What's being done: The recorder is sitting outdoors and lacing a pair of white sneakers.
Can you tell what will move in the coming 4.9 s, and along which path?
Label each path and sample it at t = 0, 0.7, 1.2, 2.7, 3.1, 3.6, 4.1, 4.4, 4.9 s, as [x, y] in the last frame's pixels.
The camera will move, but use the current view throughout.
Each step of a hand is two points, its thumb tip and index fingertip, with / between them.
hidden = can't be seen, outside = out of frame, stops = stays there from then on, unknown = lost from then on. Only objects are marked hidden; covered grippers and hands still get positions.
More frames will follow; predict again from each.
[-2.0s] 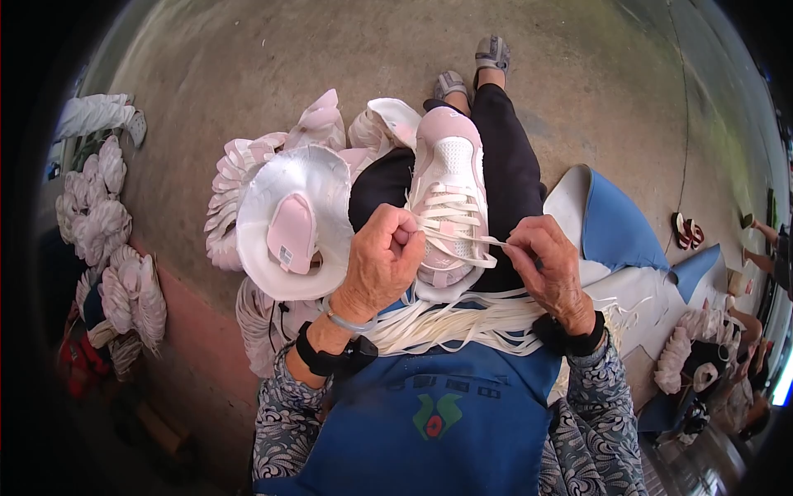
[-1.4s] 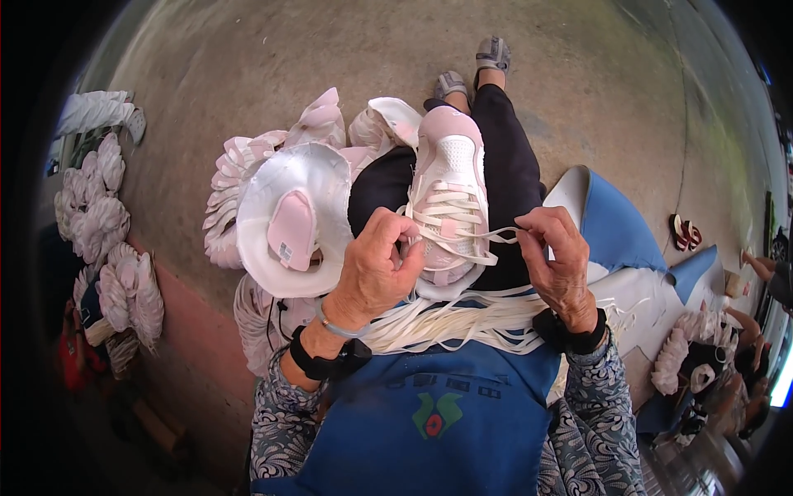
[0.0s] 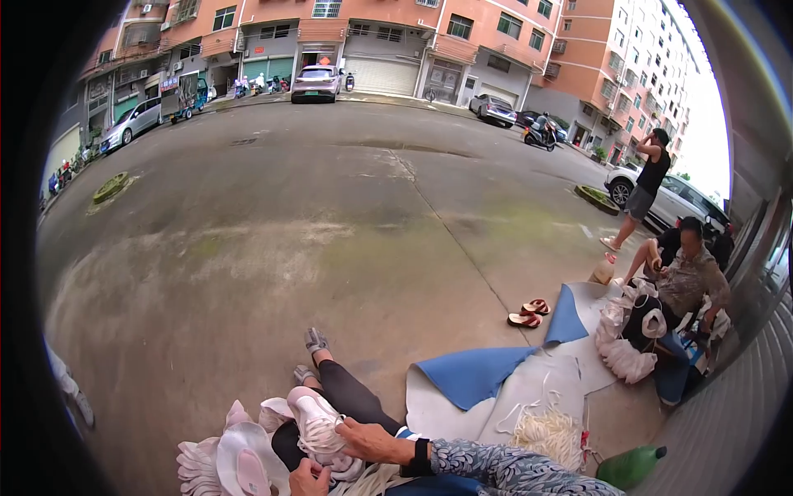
laced pink and white sneaker upper: [320, 428] [322, 430] [307, 431] [329, 414] [343, 411] stops
white shoelace: [322, 432] [326, 434] [320, 437] [338, 418] [325, 430] stops
left hand: [326, 468]/[319, 465] [345, 476]/[338, 474] [352, 462]/[353, 464] [361, 462]/[353, 461] outside outside outside outside outside
right hand: [347, 450]/[345, 434] [341, 406]/[338, 398] [337, 495]/[333, 491] [376, 434]/[392, 434] stops

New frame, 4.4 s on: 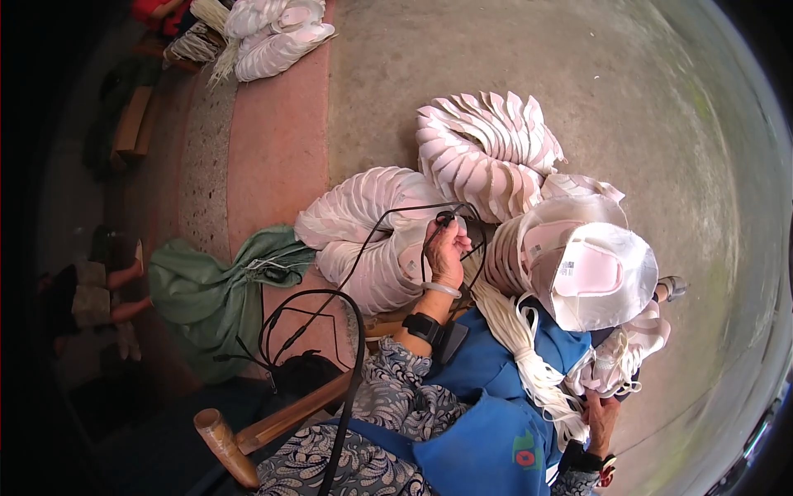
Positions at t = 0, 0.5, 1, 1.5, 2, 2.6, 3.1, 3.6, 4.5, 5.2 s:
laced pink and white sneaker upper: [624, 352] [624, 352] [622, 350] [624, 350] [626, 349] [628, 351] [630, 343] [638, 347] [642, 350] [617, 341]
black cable with clip: [445, 219] [455, 230] [434, 253] [445, 227] [364, 181] [403, 196] [363, 224] [381, 222] stops
left hand: [451, 220]/[452, 223] [462, 244]/[462, 229] [440, 278]/[437, 251] [450, 247]/[447, 204] [368, 191]/[370, 178] [394, 192]/[403, 195] [342, 231]/[357, 225] [408, 221]/[417, 219] [562, 229]/[562, 229] [561, 257]/[549, 234]
right hand: [592, 388]/[588, 401] [590, 389]/[587, 400] [591, 386]/[587, 398] [591, 386]/[588, 397] [590, 388]/[587, 397] [595, 385]/[592, 395] [601, 378]/[597, 391] [610, 380]/[607, 392] [617, 380]/[613, 396] [589, 387]/[586, 393]

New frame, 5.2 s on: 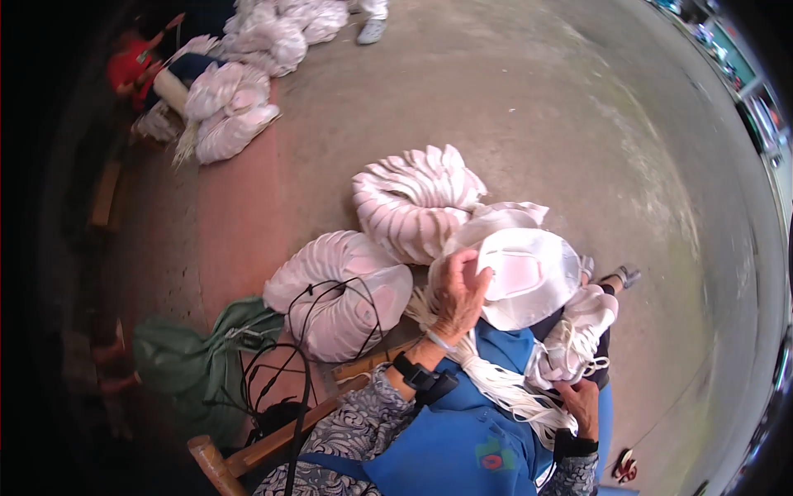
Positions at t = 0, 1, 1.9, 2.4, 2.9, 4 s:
left hand: [486, 272]/[472, 256] [403, 200]/[393, 184] [536, 252]/[536, 233] [516, 231]/[517, 212] [437, 239]/[434, 220] outside/[571, 486]
right hand: [560, 384]/[561, 391] [537, 366]/[540, 371] [538, 362]/[539, 364] [537, 362]/[541, 363] [550, 377]/[555, 381] [572, 365]/[575, 377]

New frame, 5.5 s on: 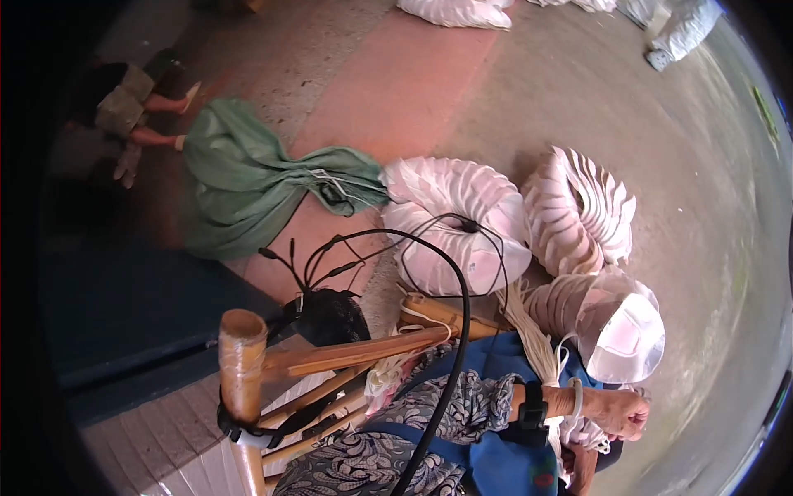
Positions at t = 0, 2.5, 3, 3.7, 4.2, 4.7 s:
laced pink and white sneaker upper: [586, 433] [599, 416] [599, 415] [606, 407] hidden hidden
left hand: [630, 439]/[626, 428] [605, 397]/[600, 401] [592, 391]/[591, 393] [605, 367]/[604, 359] [606, 384]/[605, 374] [611, 389]/[619, 382]
right hand: [574, 442]/[567, 450] [570, 428]/[572, 424] [558, 432]/[560, 434] [570, 400]/[565, 401] unknown

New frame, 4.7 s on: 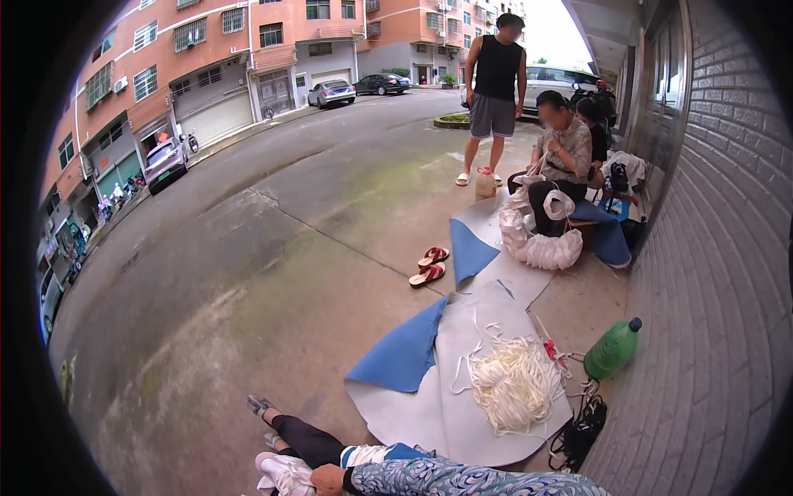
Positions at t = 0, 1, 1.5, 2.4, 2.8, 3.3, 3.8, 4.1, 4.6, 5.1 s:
laced pink and white sneaker upper: hidden [278, 460] [283, 467] [283, 470] [291, 477] stops
left hand: outside/[275, 495] outside outside outside outside outside outside outside stops

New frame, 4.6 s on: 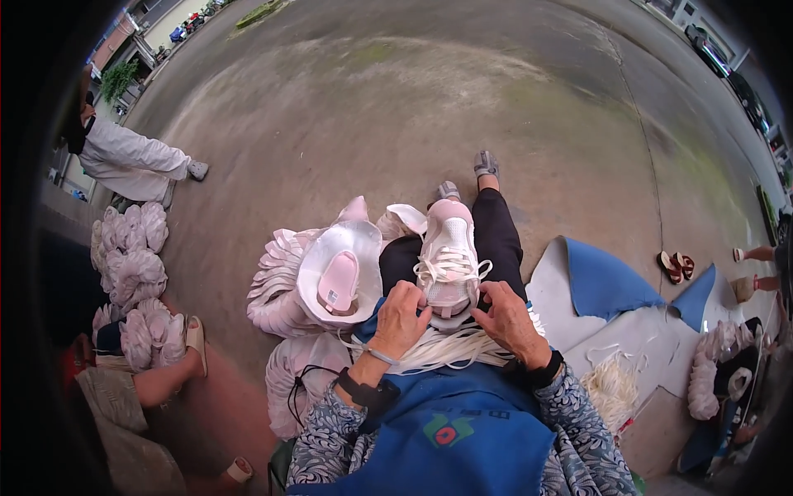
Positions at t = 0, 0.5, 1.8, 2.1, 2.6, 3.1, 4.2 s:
laced pink and white sneaker upper: [449, 263] [448, 259] [447, 268] [427, 263] [359, 254] [346, 270] [346, 268]
unlaced pink and white sneaker upper: hidden hidden hidden hidden [437, 238] [446, 259] [448, 263]
left hand: [427, 310]/[420, 300] [432, 303]/[427, 296] [463, 311]/[447, 316] [399, 282]/[405, 279] [299, 281]/[323, 278] [297, 280]/[301, 287] [429, 302]/[428, 290]
right hand: [476, 310]/[479, 291] [462, 308]/[463, 297] [487, 270]/[478, 274] [463, 287]/[473, 264] [435, 270]/[446, 233] [474, 279]/[476, 263] [478, 293]/[477, 272]

